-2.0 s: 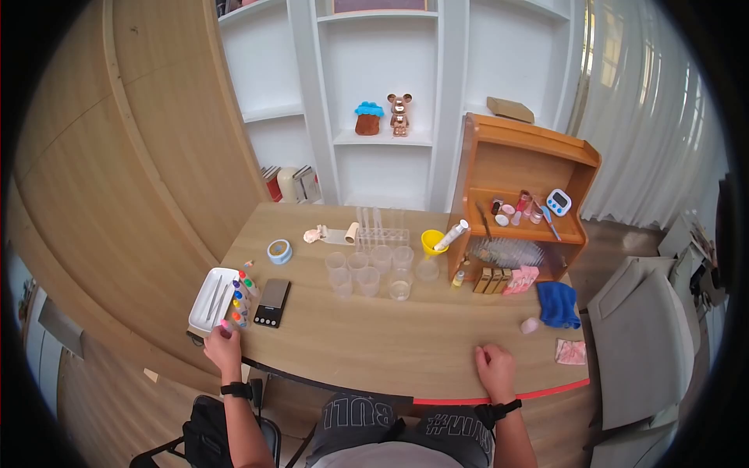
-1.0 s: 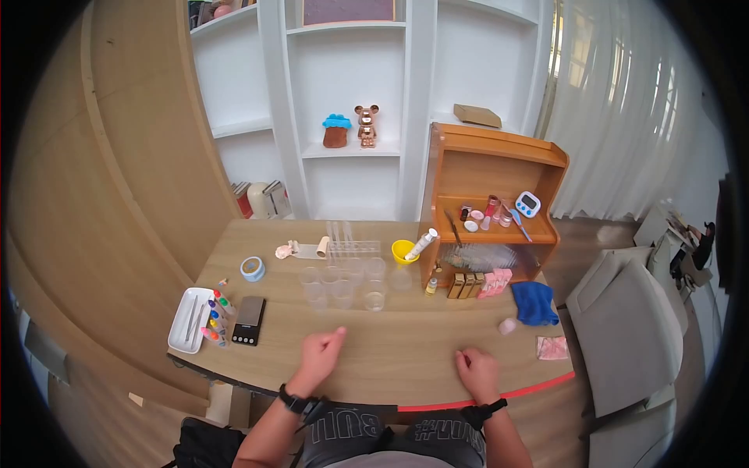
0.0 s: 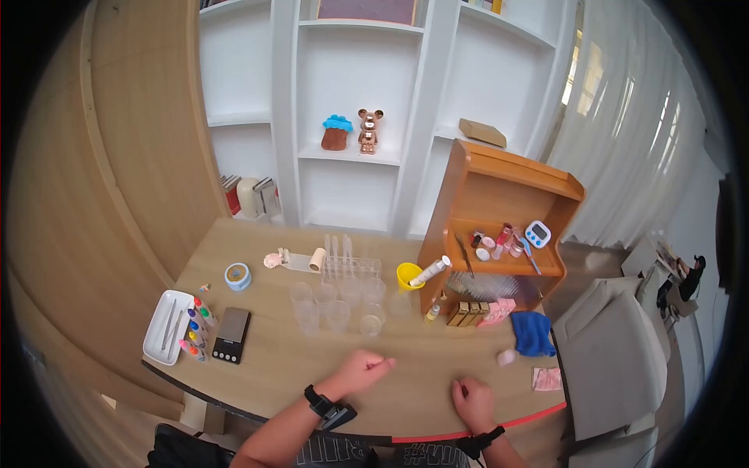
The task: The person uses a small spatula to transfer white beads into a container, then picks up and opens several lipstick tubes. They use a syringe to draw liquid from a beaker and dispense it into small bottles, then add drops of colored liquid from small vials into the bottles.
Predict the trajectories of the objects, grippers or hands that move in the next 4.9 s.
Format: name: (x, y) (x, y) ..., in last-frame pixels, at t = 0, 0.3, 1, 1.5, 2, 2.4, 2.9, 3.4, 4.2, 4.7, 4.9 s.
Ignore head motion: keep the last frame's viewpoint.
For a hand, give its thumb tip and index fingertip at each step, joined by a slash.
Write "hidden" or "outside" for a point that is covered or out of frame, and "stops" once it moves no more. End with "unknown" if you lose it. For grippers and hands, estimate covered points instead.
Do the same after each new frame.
left hand: (393, 361)/(368, 373) (392, 357)/(368, 368) (389, 353)/(365, 366) (387, 350)/(365, 363) (383, 347)/(362, 360) (382, 346)/(359, 360) (374, 331)/(370, 332) (419, 285)/(420, 272) stops
right hand: (455, 384)/(462, 390) (452, 383)/(457, 389) (440, 273)/(439, 262) (433, 286)/(430, 271) (423, 289)/(431, 276) (428, 281)/(437, 270) (427, 280)/(437, 271) (427, 280)/(437, 275) (434, 281)/(444, 276) stops

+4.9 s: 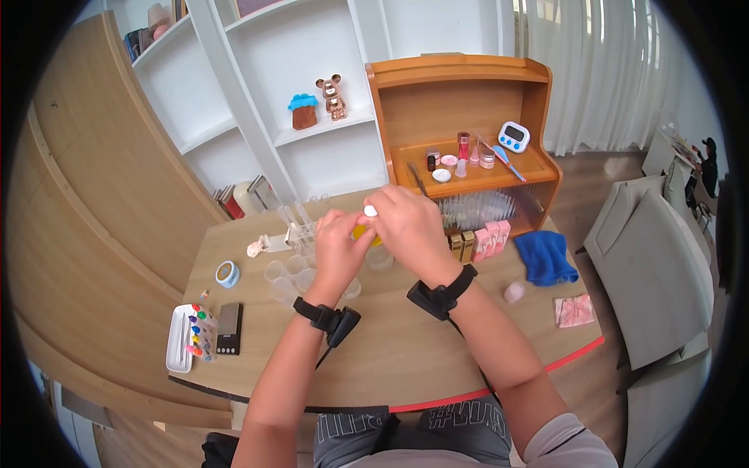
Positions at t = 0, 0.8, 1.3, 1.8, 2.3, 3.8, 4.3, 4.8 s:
clear syringe with white plunger: (370, 215) (371, 213) (374, 217) (375, 219) (377, 219) (312, 261) (317, 248) (321, 249)
left hand: (373, 230)/(363, 221) (375, 229)/(369, 218) (378, 232)/(368, 217) (380, 234)/(372, 218) (380, 232)/(371, 216) (328, 271)/(319, 256) (327, 265)/(317, 250) (327, 262)/(318, 249)
right hand: (371, 217)/(379, 210) (376, 214)/(380, 204) (375, 209)/(384, 197) (379, 206)/(390, 193) (377, 204)/(389, 187) (330, 271)/(307, 205) (324, 268)/(317, 208) (328, 260)/(317, 213)

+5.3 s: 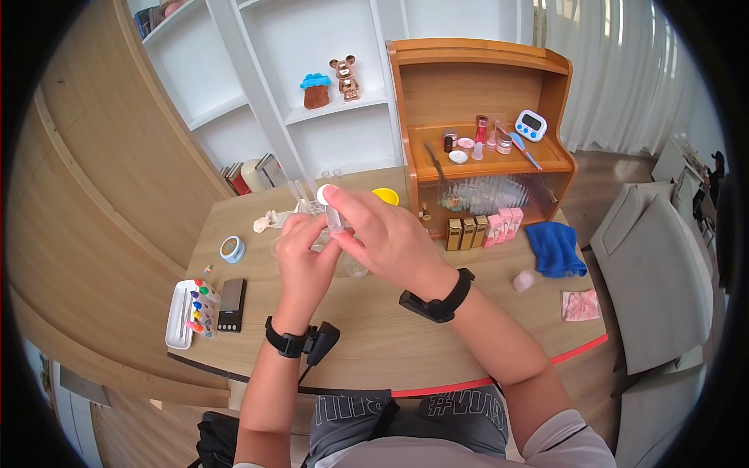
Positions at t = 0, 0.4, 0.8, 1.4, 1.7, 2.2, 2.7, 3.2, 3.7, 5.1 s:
clear syringe with white plunger: (334, 222) (334, 222) (334, 217) (380, 169) (396, 162) (405, 157) (388, 173) (384, 184) (387, 185) (396, 190)
left hand: (339, 235)/(332, 218) (338, 233)/(332, 215) (342, 232)/(335, 212) (381, 185)/(374, 159) (394, 177)/(387, 153) (401, 172)/(393, 146) (389, 189)/(384, 176) (386, 199)/(381, 184) (391, 201)/(384, 187) (399, 207)/(388, 192)
right hand: (338, 235)/(332, 188) (347, 231)/(333, 199) (348, 226)/(344, 210) (387, 184)/(390, 145) (397, 171)/(401, 141) (409, 165)/(413, 136) (394, 177)/(391, 160) (390, 187)/(386, 172) (399, 184)/(389, 153) (409, 168)/(407, 134)

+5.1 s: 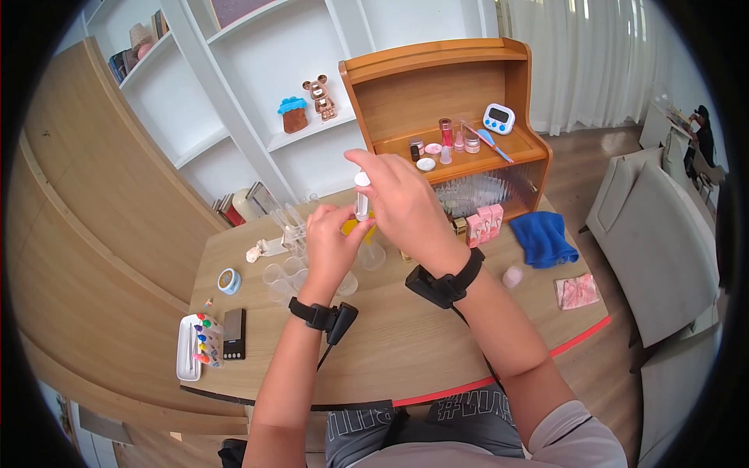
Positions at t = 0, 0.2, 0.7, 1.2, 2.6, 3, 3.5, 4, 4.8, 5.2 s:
clear syringe with white plunger: (362, 209) (363, 209) (363, 210) (361, 211) (352, 186) (362, 182) (361, 180) (366, 177) (316, 234) (316, 238)
left hand: (371, 223)/(359, 210) (373, 224)/(360, 210) (373, 226)/(360, 212) (371, 226)/(360, 213) (356, 213)/(349, 193) (361, 211)/(358, 184) (360, 216)/(352, 198) (350, 210)/(340, 189) (325, 259)/(315, 241) (325, 259)/(316, 247)
right hand: (367, 188)/(355, 156) (367, 186)/(357, 153) (366, 184)/(357, 153) (366, 186)/(356, 153) (352, 201)/(348, 140) (357, 207)/(358, 131) (352, 205)/(361, 129) (350, 208)/(380, 112) (316, 248)/(297, 190) (317, 249)/(298, 202)

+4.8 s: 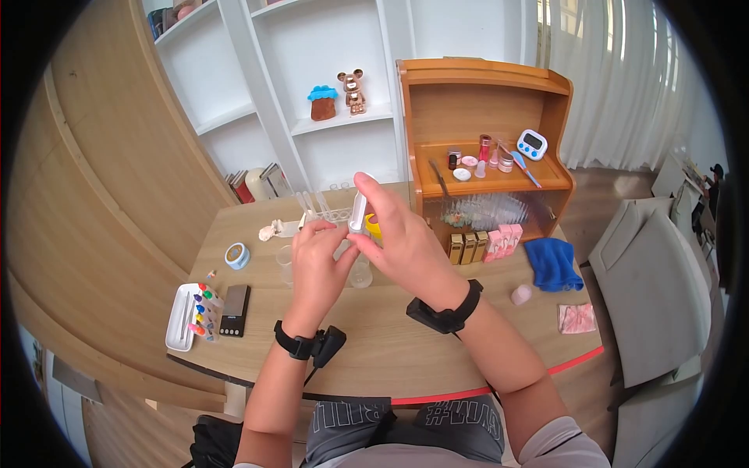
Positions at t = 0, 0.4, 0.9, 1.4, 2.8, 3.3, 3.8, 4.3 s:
clear syringe with white plunger: (357, 221) (355, 225) (351, 226) (365, 211) (377, 199) (375, 206) (379, 202) (384, 198)
left hand: (355, 248)/(348, 229) (356, 247)/(349, 234) (356, 248)/(349, 236) (363, 227)/(357, 211) (380, 214)/(375, 204) (375, 219)/(374, 212) (383, 220)/(378, 214) (387, 222)/(378, 216)
right hand: (357, 234)/(360, 173) (358, 236)/(354, 185) (356, 234)/(354, 213) (370, 218)/(372, 193) (376, 213)/(376, 186) (369, 221)/(368, 193) (376, 210)/(375, 188) (383, 204)/(380, 180)

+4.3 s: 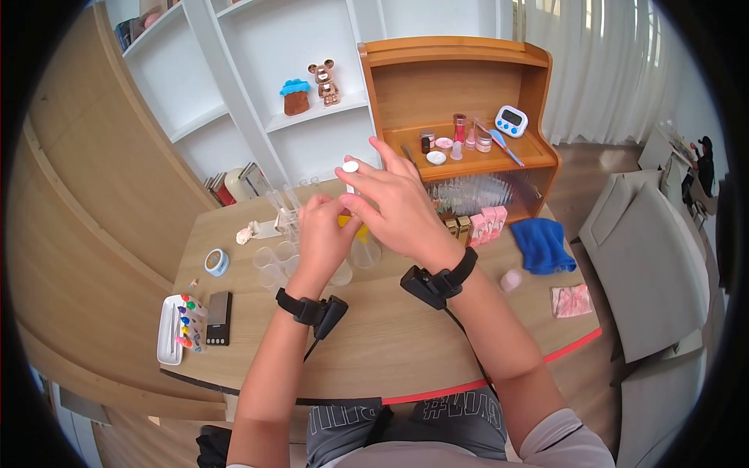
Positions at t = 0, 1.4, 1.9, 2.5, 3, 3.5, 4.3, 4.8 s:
clear syringe with white plunger: (351, 191) (357, 198) (361, 176) (342, 190) (315, 218) (311, 224) stops
left hand: (359, 216)/(350, 210) (369, 226)/(354, 222) (363, 208)/(355, 192) (332, 219)/(326, 191) (320, 239)/(312, 225) (318, 240)/(310, 226) (320, 238)/(311, 231) (319, 233)/(309, 225)
right hand: (347, 198)/(343, 172) (351, 194)/(351, 162) (361, 193)/(363, 116) (350, 219)/(355, 121) (323, 230)/(306, 171) (319, 233)/(299, 184) (321, 232)/(308, 204) (322, 229)/(311, 205)

